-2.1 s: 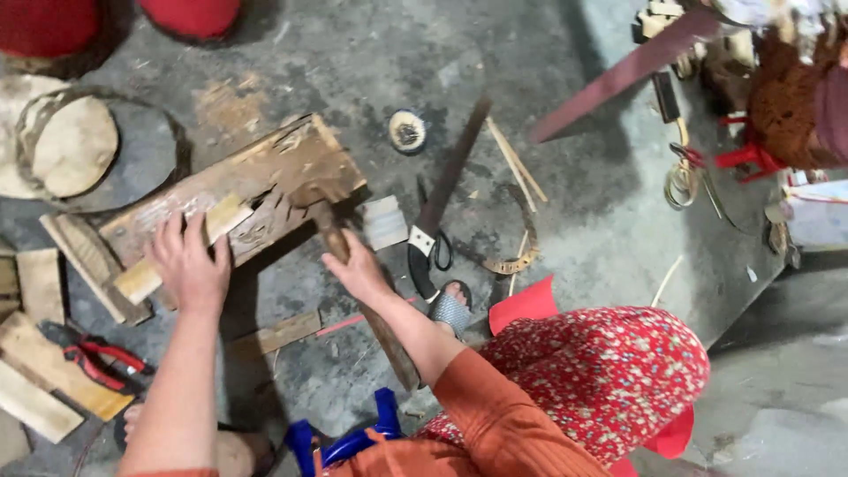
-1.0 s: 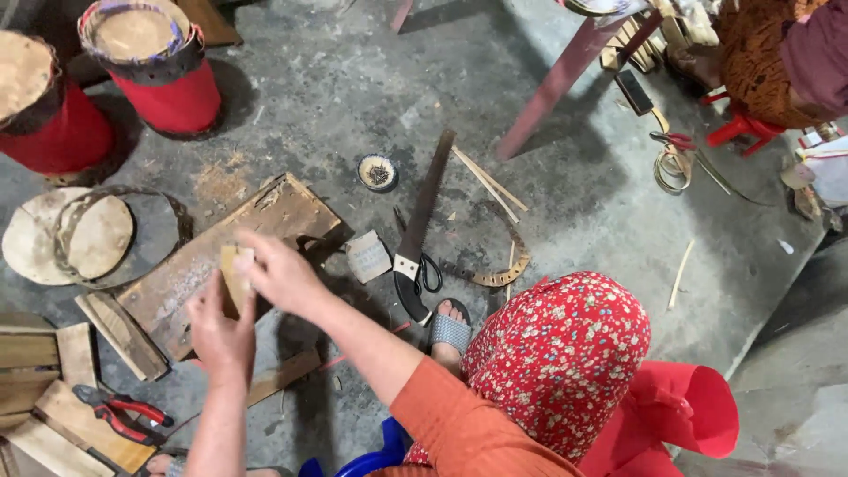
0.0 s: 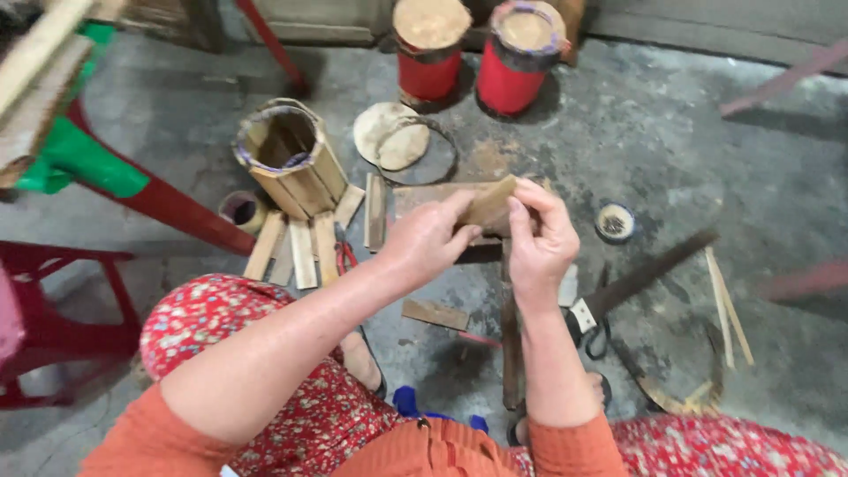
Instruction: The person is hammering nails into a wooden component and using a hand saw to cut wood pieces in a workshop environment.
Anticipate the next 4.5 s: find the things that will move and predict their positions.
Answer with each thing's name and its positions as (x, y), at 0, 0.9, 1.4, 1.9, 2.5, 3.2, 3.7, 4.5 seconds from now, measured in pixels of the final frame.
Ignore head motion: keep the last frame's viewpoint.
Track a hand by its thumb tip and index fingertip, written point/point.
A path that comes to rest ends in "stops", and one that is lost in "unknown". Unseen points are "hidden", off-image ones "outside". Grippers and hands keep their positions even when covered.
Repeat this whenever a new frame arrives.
light wooden slat: (482, 208) (463, 204) (461, 208) (462, 218) (497, 217) (450, 214) (450, 219) (465, 202)
left hand: (479, 232)/(481, 199) (506, 215)/(537, 203) (504, 221)/(533, 206) (495, 236)/(529, 204) (499, 223)/(512, 222) (505, 244)/(515, 187) (506, 250)/(516, 192) (492, 218)/(513, 173)
right hand: (511, 199)/(518, 192) (592, 204)/(566, 206) (582, 206)/(560, 209) (571, 208)/(553, 215) (580, 206)/(567, 210) (550, 208)/(517, 222) (550, 210)/(517, 229) (530, 221)/(520, 206)

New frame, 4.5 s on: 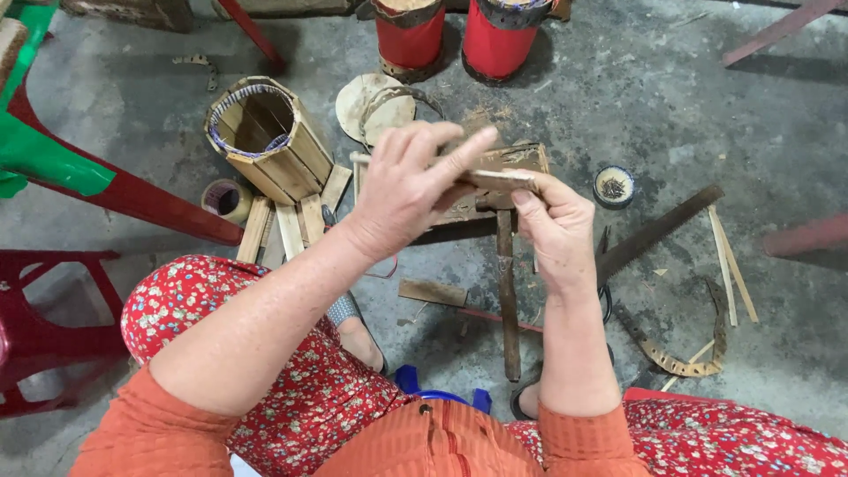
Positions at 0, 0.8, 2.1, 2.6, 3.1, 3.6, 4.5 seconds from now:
light wooden slat: (445, 172) (423, 184) (361, 240) (395, 194) (401, 185) (395, 180) (397, 190)
hand saw with black handle: (636, 246) (636, 246) (636, 246) (631, 239) (654, 194) (457, 168) (441, 180)
left hand: (477, 187)/(494, 136) (447, 183)/(423, 189) (422, 219)/(411, 213) (419, 180)/(411, 177) (407, 170)/(403, 170) (407, 157)/(403, 146) (411, 157)/(404, 155)
right hand: (517, 188)/(505, 173) (552, 172)/(533, 168) (622, 284)/(624, 281) (561, 285)/(602, 285) (609, 247)/(608, 261) (474, 266)/(480, 273) (471, 273)/(480, 266)

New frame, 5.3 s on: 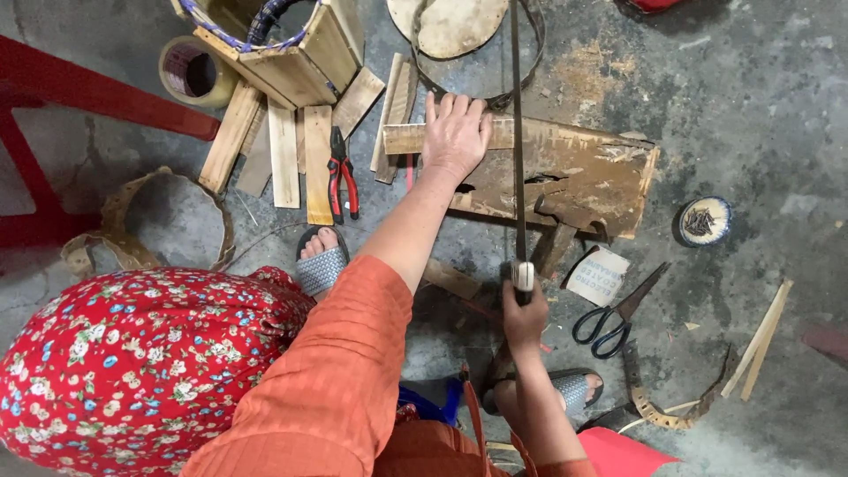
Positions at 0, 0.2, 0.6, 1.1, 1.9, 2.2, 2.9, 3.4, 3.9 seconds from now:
light wooden slat: (448, 136) (450, 136) (449, 136) (441, 145) (286, 179) stops
hand saw with black handle: (518, 152) (520, 144) (576, 166) (666, 293) (699, 310) (682, 282) (690, 320) (631, 243) (531, 192)
gray-brown wooden slat: (447, 277) (447, 277) (447, 277) (447, 277) (442, 281) (441, 281) (522, 205) (492, 136) (484, 134)
left hand: (490, 118)/(482, 108) (489, 117)/(480, 108) (486, 116)/(479, 105) (473, 175)/(471, 149) (463, 320)/(477, 294) (458, 307)/(466, 298) (531, 247)/(529, 205) (500, 167)/(518, 132) (497, 114)/(490, 119)
right hand: (512, 282)/(516, 278) (513, 276)/(513, 275) (532, 306)/(525, 317) (585, 368)/(587, 372) (594, 397)/(587, 410) (580, 391)/(575, 403) (603, 388)/(601, 387) (561, 370)/(565, 361) (515, 329)/(522, 315)

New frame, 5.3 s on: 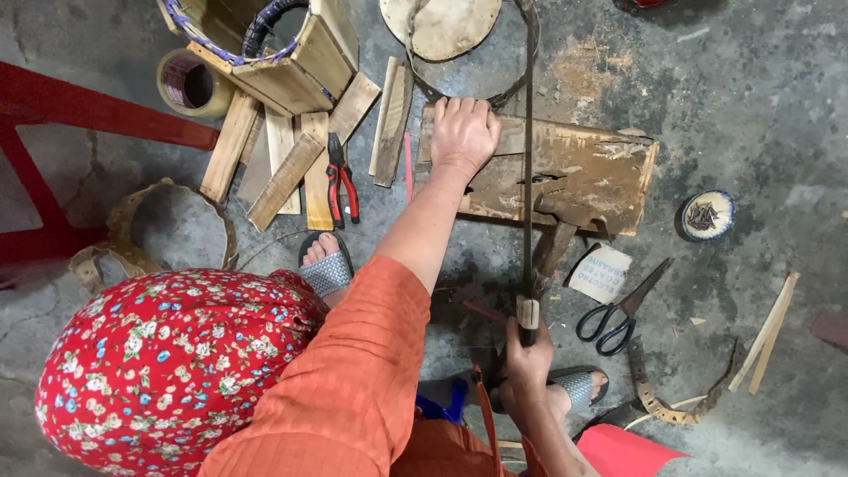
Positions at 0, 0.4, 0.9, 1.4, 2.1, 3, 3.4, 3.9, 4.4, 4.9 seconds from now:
right hand: (514, 322)/(520, 315) (514, 312)/(529, 301) (513, 315)/(525, 306) (516, 323)/(521, 321) (513, 304)/(522, 304) (511, 323)/(519, 328) (511, 323)/(520, 322) (507, 327)/(510, 324) (506, 330)/(507, 331) (508, 321)/(516, 315)

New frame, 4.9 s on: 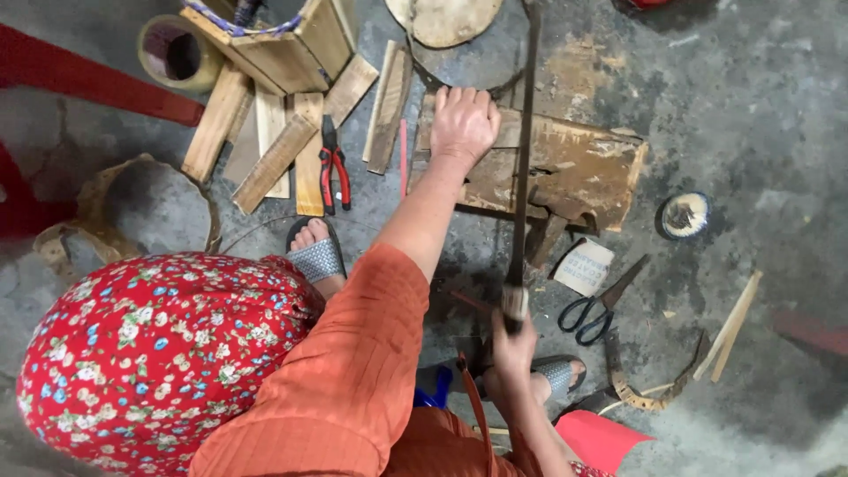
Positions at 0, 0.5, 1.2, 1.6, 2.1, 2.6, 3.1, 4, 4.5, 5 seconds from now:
hand saw with black handle: (525, 162) (521, 162) (521, 138) (518, 157) (522, 143) (529, 146) (532, 160) (523, 158) (525, 142) (522, 140)
right hand: (498, 314)/(506, 308) (491, 312)/(499, 314) (492, 279)/(499, 275) (488, 306)/(491, 306) (488, 290)/(499, 287) (500, 294)/(505, 292) (499, 312)/(505, 308) (493, 307)/(497, 302) (495, 289)/(500, 286) (494, 280)/(502, 275)

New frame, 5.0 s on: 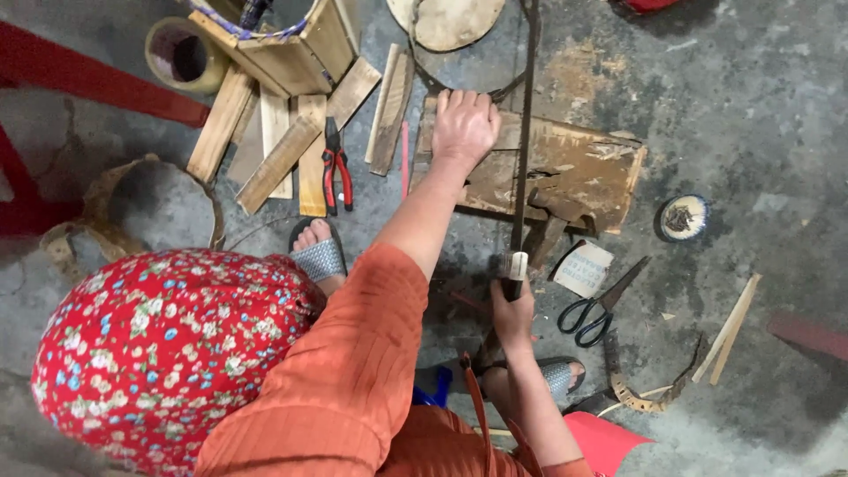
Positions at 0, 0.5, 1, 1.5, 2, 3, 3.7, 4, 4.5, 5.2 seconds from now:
hand saw with black handle: (525, 139) (528, 137) (525, 143) (525, 156) (522, 172) (529, 164) (528, 134) (526, 162) stops
left hand: (493, 107)/(483, 110) (495, 102)/(486, 107) (495, 105)/(484, 109) (495, 107)/(484, 111) (496, 102)/(486, 108) (499, 113)/(497, 91) (497, 111)/(490, 107) stops
right hand: (494, 278)/(502, 274) (499, 281)/(503, 280) (494, 290)/(497, 287) (486, 303)/(490, 307) (489, 326)/(492, 323) (500, 311)/(509, 311) (500, 267)/(504, 265) (490, 314)/(488, 318) (492, 298)/(496, 297) (491, 305)/(497, 301)

